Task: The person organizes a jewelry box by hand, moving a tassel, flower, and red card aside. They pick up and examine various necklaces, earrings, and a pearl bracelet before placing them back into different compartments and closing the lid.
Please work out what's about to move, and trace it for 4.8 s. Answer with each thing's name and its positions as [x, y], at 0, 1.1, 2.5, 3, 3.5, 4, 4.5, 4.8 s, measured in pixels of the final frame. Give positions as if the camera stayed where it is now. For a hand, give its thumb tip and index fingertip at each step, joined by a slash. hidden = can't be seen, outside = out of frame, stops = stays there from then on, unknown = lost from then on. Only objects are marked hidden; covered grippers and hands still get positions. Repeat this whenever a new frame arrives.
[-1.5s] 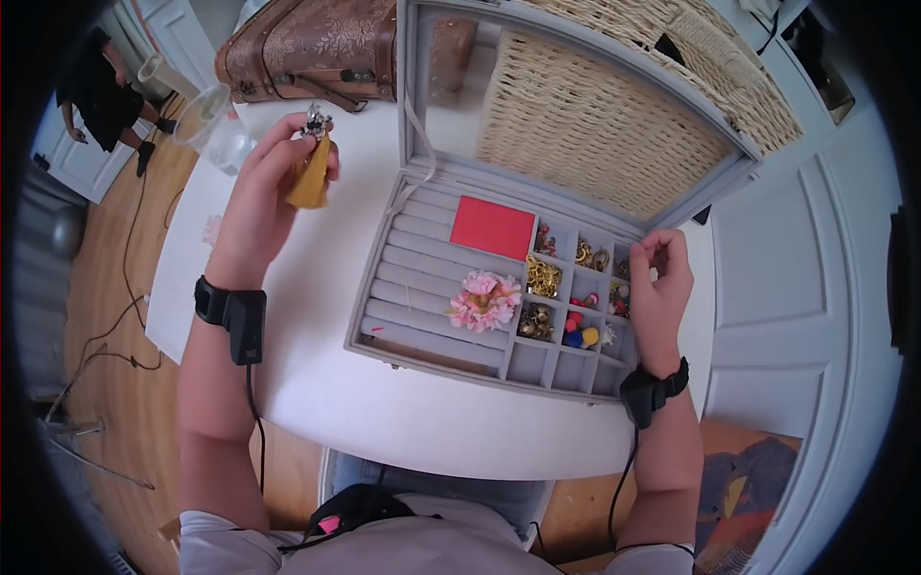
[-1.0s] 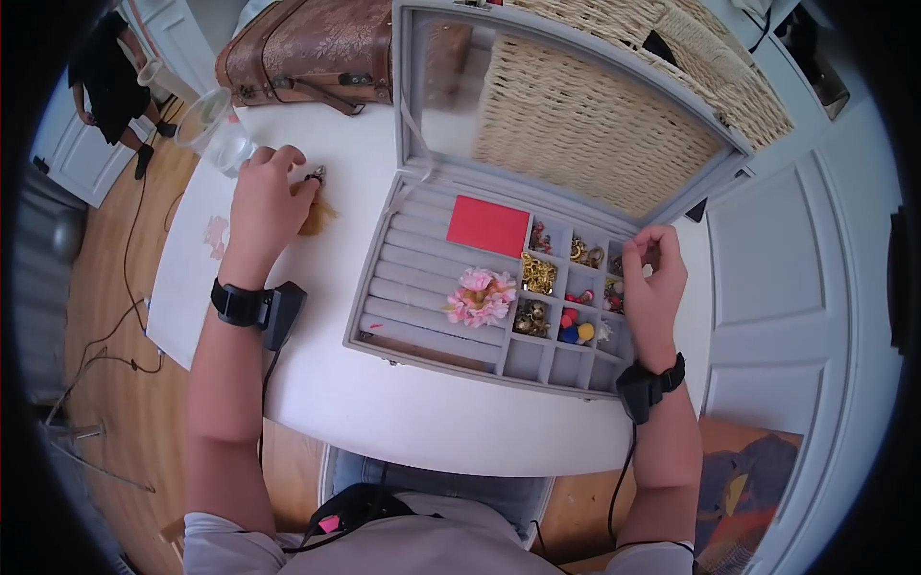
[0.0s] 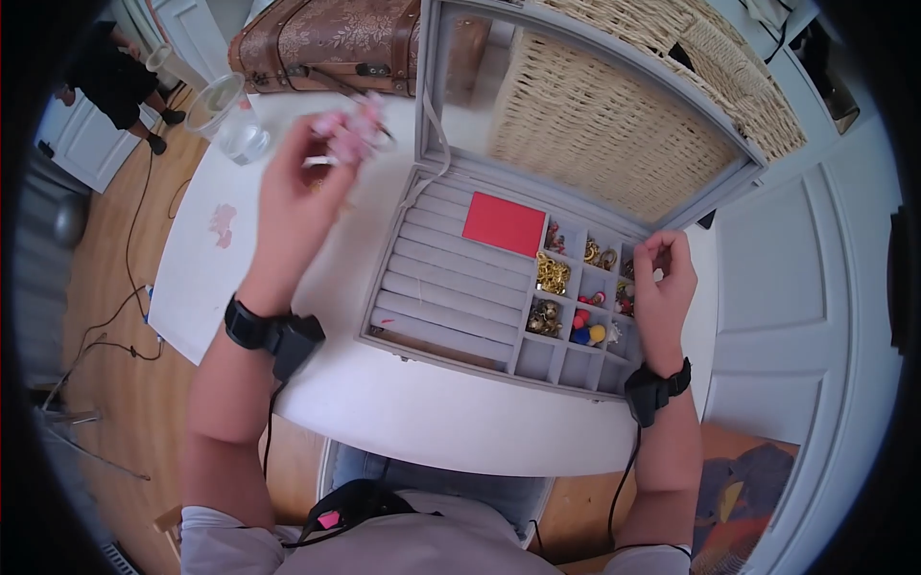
pink flower: [351, 132] [367, 160] stops
red card: [504, 224] [506, 225] [329, 283] [333, 279] [346, 296] stops
left hand: [367, 169]/[364, 133] [445, 281]/[478, 254] [339, 246]/[338, 236] [348, 244]/[344, 226] [351, 268]/[346, 250] [374, 234]/[370, 228] [431, 275]/[437, 270] [453, 318]/[484, 282]
right hand: [639, 247]/[646, 247] [635, 248]/[643, 247] [633, 249]/[641, 247] [633, 248]/[639, 247] [627, 259]/[629, 246] [562, 287]/[562, 258] [571, 290]/[564, 257] [587, 328]/[575, 276]

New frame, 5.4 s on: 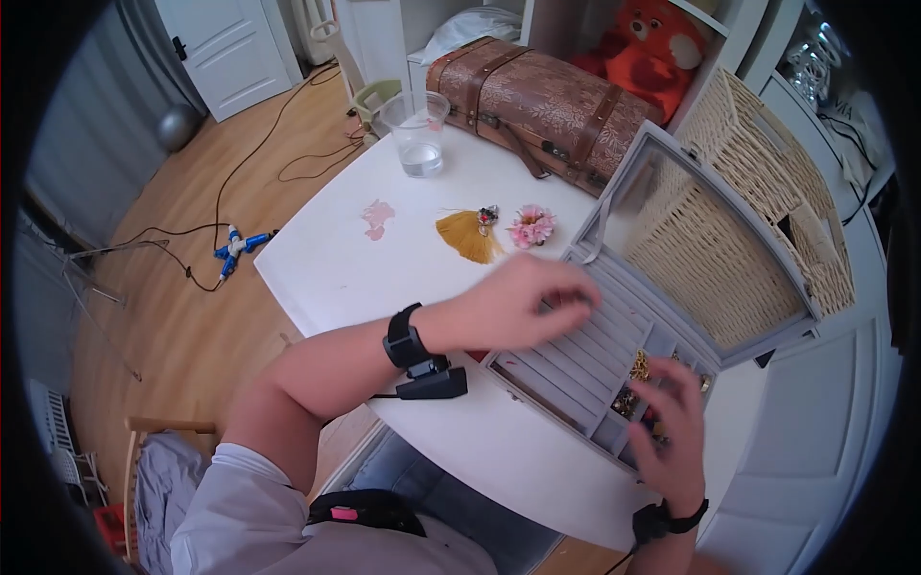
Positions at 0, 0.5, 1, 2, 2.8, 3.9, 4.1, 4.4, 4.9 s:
gold chain with ring clasps: [682, 365] [682, 365] [679, 359] [589, 414] [605, 352] [599, 322] [601, 331] [612, 348] [609, 347]
left hand: [579, 330]/[587, 319] [524, 217]/[544, 208] [535, 232]/[551, 230] [582, 422]/[632, 401] [571, 331]/[574, 326] [523, 208]/[529, 188] [510, 196]/[512, 176] [554, 259]/[567, 245] [539, 296]/[558, 289]
right hand: [625, 429]/[629, 387] [702, 381]/[704, 368] [683, 396]/[677, 370] [603, 484]/[592, 446] [639, 410]/[642, 382] [640, 406]/[651, 387] [650, 401]/[665, 381] [656, 400]/[671, 379] [659, 394]/[675, 383]

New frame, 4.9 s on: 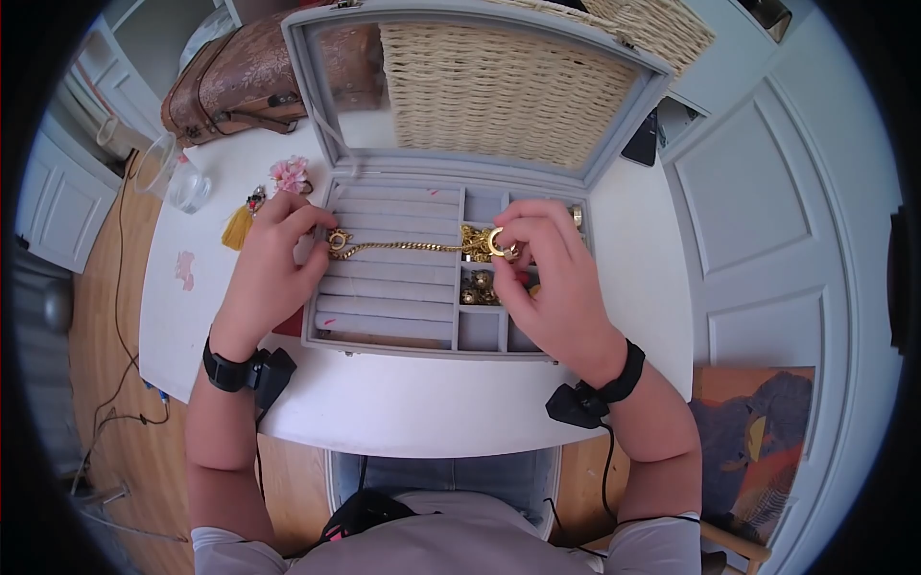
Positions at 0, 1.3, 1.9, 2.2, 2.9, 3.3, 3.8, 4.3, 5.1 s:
gold chain with ring clasps: [410, 246] [414, 245] [406, 245] [397, 242] [388, 237] [398, 245] [411, 247] [421, 293] [422, 293]
left hand: [315, 243]/[328, 224] [334, 259]/[336, 242] [309, 213]/[313, 210] [294, 201]/[299, 195] [277, 196]/[287, 183] [289, 204]/[304, 189] [317, 228]/[322, 210] [407, 328]/[405, 307] [396, 315]/[413, 311]
right hand: [502, 261]/[506, 240] [495, 271]/[503, 261] [495, 275]/[504, 261] [496, 277]/[502, 265] [501, 268]/[515, 257] [492, 275]/[507, 261] [482, 288]/[497, 270] [431, 342]/[436, 330] [444, 325]/[443, 300]

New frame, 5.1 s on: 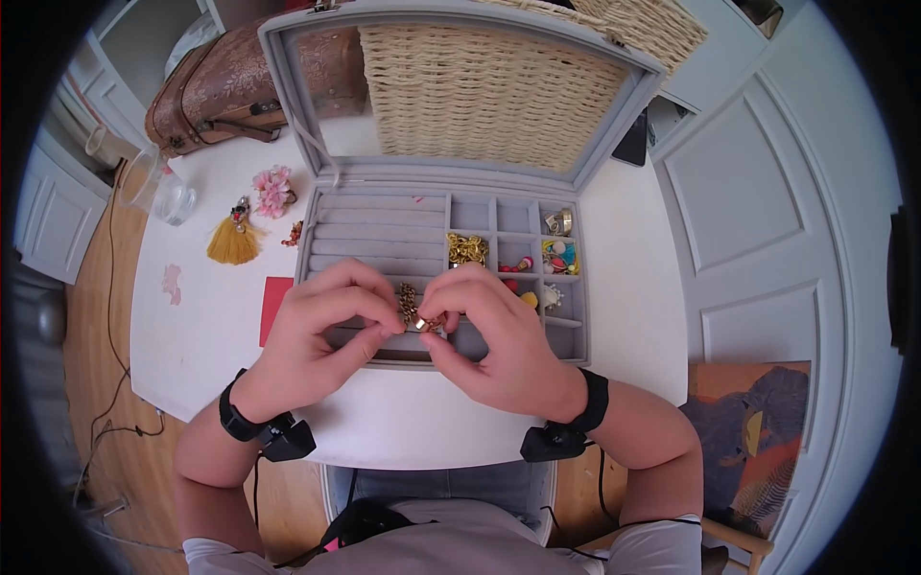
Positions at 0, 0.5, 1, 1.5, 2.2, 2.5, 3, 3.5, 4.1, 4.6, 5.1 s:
left hand: [382, 329]/[398, 325] [362, 321]/[379, 315] [365, 326]/[380, 311] [397, 344]/[401, 307] [390, 338]/[389, 317] [392, 347]/[393, 325] [395, 344]/[402, 327] [397, 350]/[405, 338] [392, 336]/[400, 331] [400, 343]/[404, 328] [397, 331]/[400, 318]
right hand: [431, 338]/[429, 313] [433, 337]/[429, 313] [430, 343]/[414, 318] [415, 356]/[422, 328] [418, 347]/[436, 335] [414, 358]/[438, 334] [411, 357]/[424, 328] [414, 349]/[422, 330] [414, 347]/[425, 327] [415, 349]/[423, 325] [417, 349]/[419, 321]

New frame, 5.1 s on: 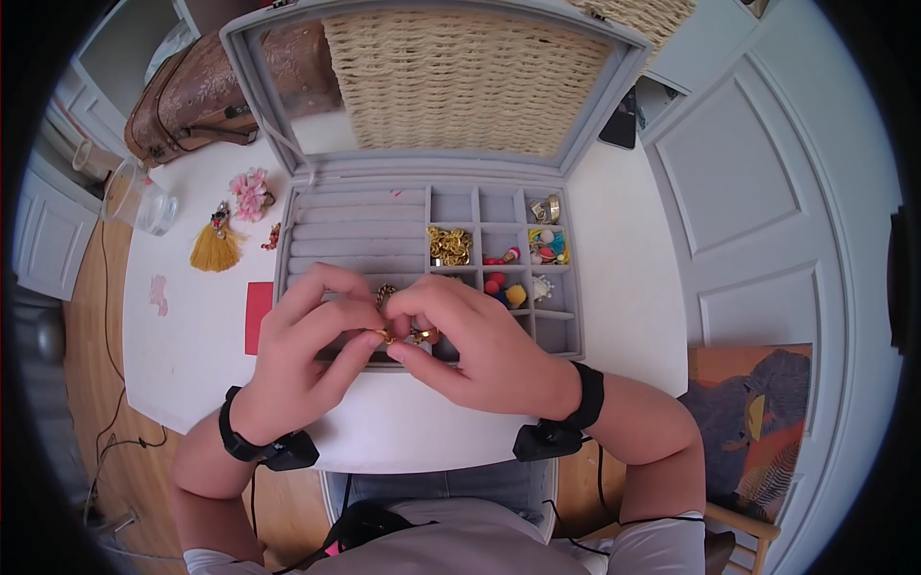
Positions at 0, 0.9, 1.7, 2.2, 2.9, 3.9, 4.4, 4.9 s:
left hand: [376, 333]/[378, 320] [382, 350]/[381, 322] [386, 357]/[379, 317] [376, 357]/[381, 323] [375, 328]/[374, 300] [378, 338]/[389, 310] [378, 341]/[379, 331] [371, 344]/[371, 327]
right hand: [399, 351]/[398, 322] [405, 352]/[394, 332] [402, 362]/[393, 341] [403, 362]/[399, 346] [402, 343]/[404, 310] [407, 323]/[394, 301] [394, 338]/[403, 324] [404, 338]/[402, 324]

